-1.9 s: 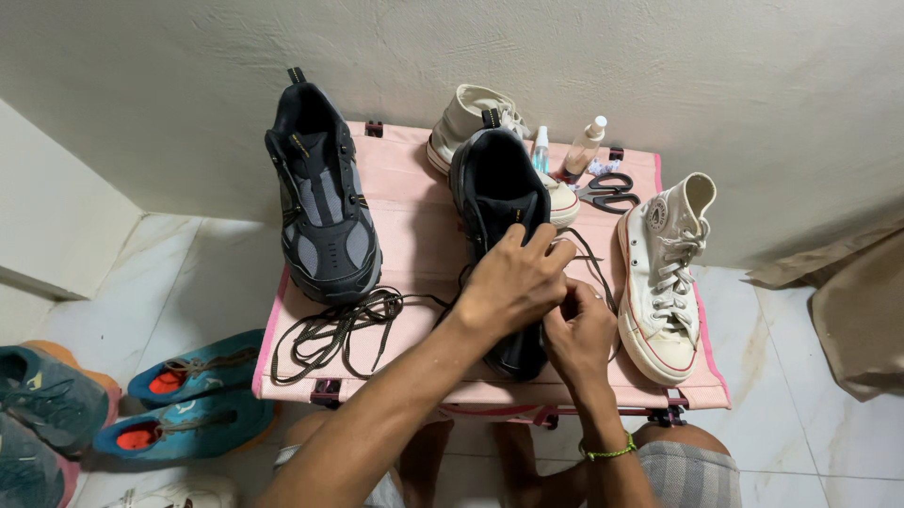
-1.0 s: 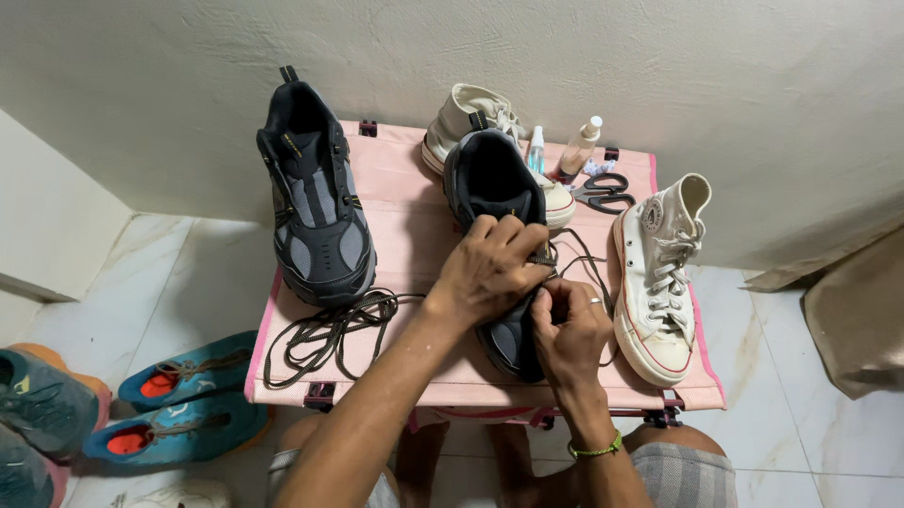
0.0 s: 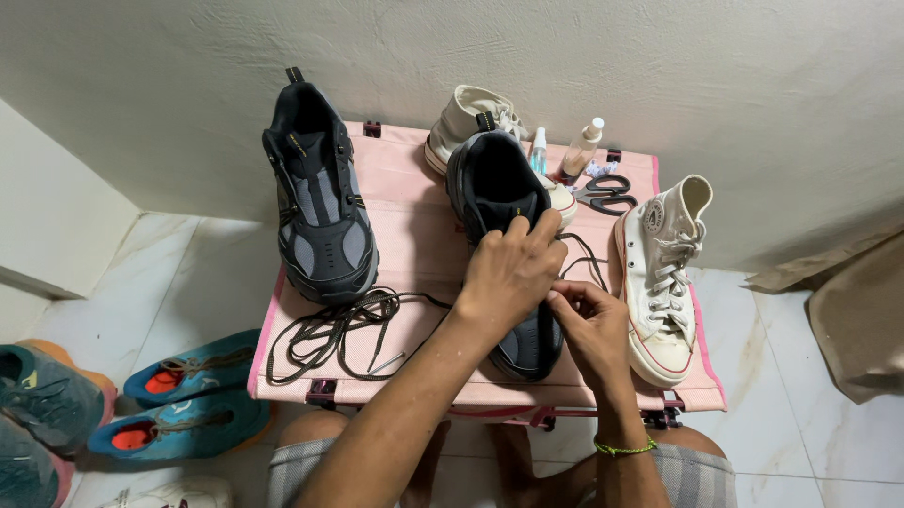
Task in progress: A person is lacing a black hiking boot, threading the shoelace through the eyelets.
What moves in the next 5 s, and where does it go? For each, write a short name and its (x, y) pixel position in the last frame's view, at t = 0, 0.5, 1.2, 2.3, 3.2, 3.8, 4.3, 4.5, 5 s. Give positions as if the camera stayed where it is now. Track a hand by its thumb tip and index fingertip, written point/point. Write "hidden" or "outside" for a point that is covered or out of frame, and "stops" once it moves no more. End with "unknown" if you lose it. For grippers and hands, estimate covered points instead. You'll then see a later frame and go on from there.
dark shoelace: (562, 274) (561, 275) (541, 276) (543, 273) (535, 255) (530, 253) (541, 274) stops
left hand: (560, 254)/(541, 261) (538, 260)/(549, 261) (462, 264)/(457, 252) (471, 262)/(464, 255) (489, 274)/(519, 253) (499, 300)/(492, 273) (480, 283)/(482, 284) (478, 284)/(486, 285) (472, 292)/(478, 291)
right hand: (549, 294)/(553, 288) (554, 288)/(551, 280) (546, 280)/(541, 277) (544, 270)/(544, 276) (494, 284)/(511, 266) (543, 264)/(552, 238) (587, 273)/(583, 242) (592, 272)/(584, 255) (608, 263)/(605, 244)

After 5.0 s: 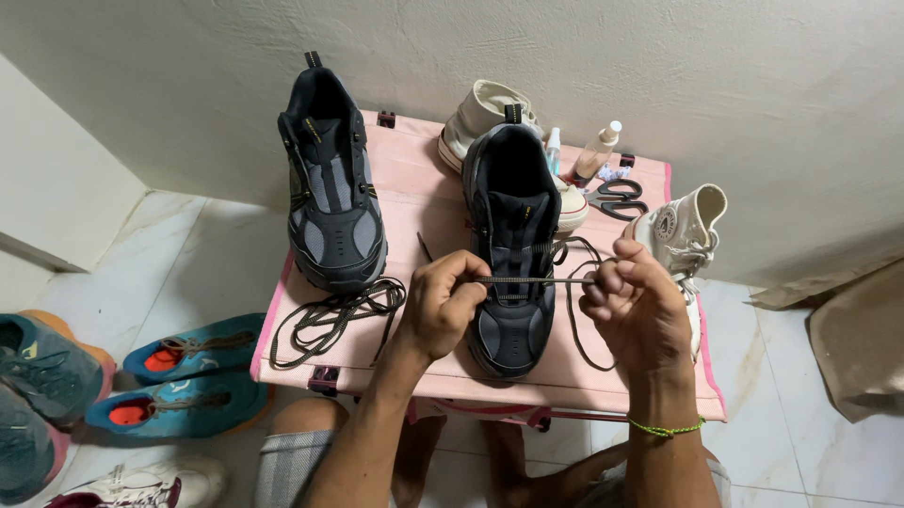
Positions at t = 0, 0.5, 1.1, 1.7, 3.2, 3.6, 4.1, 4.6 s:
dark shoelace: (548, 279) (546, 273) (546, 266) (555, 276) (530, 283) (542, 261) (549, 267) (552, 284)
left hand: (481, 288)/(487, 287) (503, 264)/(491, 300) (500, 261)/(498, 255) (545, 329)/(558, 317) (479, 249)/(480, 227) (478, 266)/(505, 253) (509, 277)/(525, 290) (529, 272)/(526, 268)
right hand: (619, 266)/(617, 247) (523, 305)/(513, 297) (544, 286)/(523, 269) (567, 301)/(563, 280) (541, 286)/(550, 272) (573, 265)/(586, 263) (533, 269)/(562, 253) (550, 273)/(551, 270)

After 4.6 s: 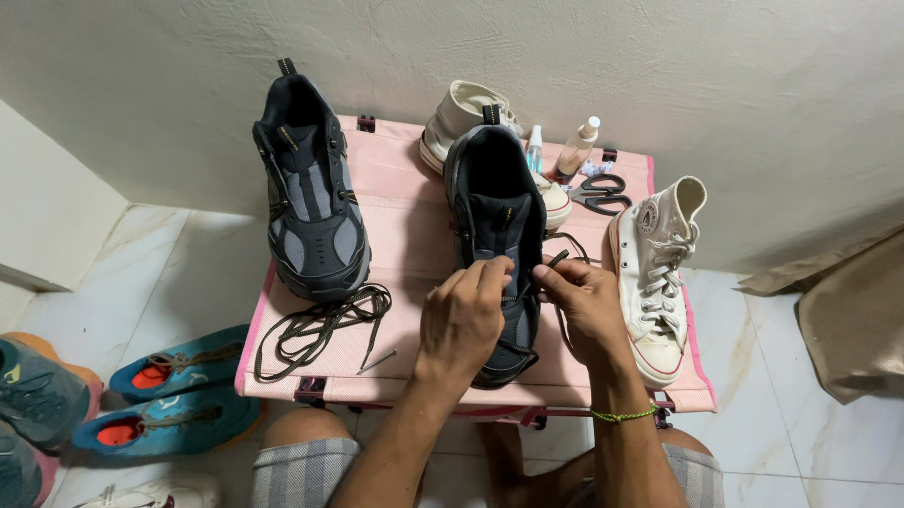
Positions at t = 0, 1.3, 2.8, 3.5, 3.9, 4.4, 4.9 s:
dark shoelace: (537, 282) (538, 263) (537, 271) (534, 270) (533, 271) (536, 268) (543, 264)
left hand: (510, 273)/(509, 269) (514, 268)/(517, 268) (501, 278)/(506, 270) (526, 299)/(514, 248) (511, 283)/(507, 263) (513, 284)/(508, 263) (506, 274)/(500, 276)
right hand: (535, 272)/(536, 268) (527, 273)/(529, 260) (568, 259)/(562, 261) (538, 269)/(537, 269) (539, 260)/(543, 261) (551, 272)/(563, 274) (527, 275)/(533, 248)

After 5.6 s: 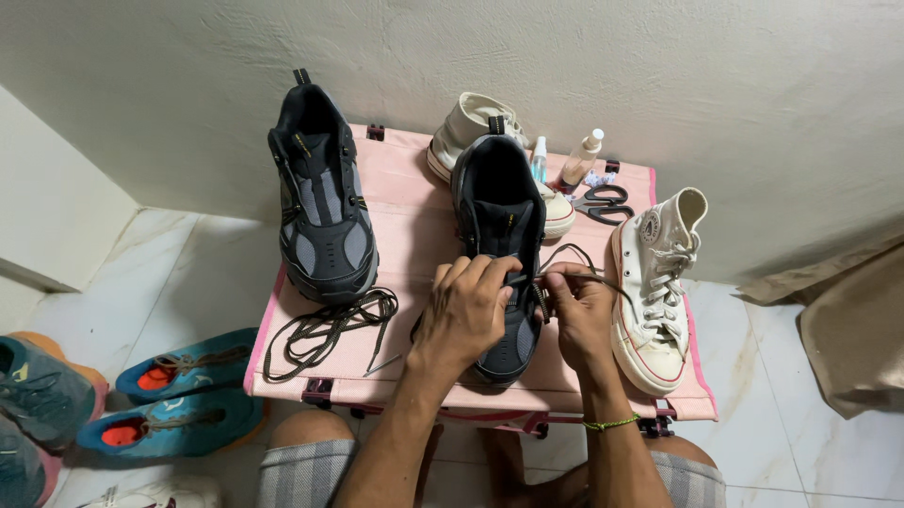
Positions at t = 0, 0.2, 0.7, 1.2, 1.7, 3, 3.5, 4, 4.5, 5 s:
dark shoelace: (548, 277) (550, 270) (544, 279) (546, 278) (551, 275) (561, 274) (563, 267) (555, 278) (570, 275) (565, 265)
left hand: (513, 289)/(519, 265) (513, 293)/(520, 268) (502, 304)/(502, 280) (496, 299)/(493, 293) (512, 317)/(518, 282) (492, 280)/(498, 264) (494, 297)/(492, 279) (486, 293)/(488, 288) (511, 277)/(513, 272) (517, 273)/(513, 277)
right hand: (550, 272)/(548, 273) (533, 276)/(545, 258) (565, 262)/(557, 266) (564, 261)/(554, 274) (569, 258)/(560, 279) (572, 260)/(560, 281) (548, 262)/(548, 286) (567, 264)/(586, 266) (525, 288)/(531, 267) (540, 268)/(535, 273)

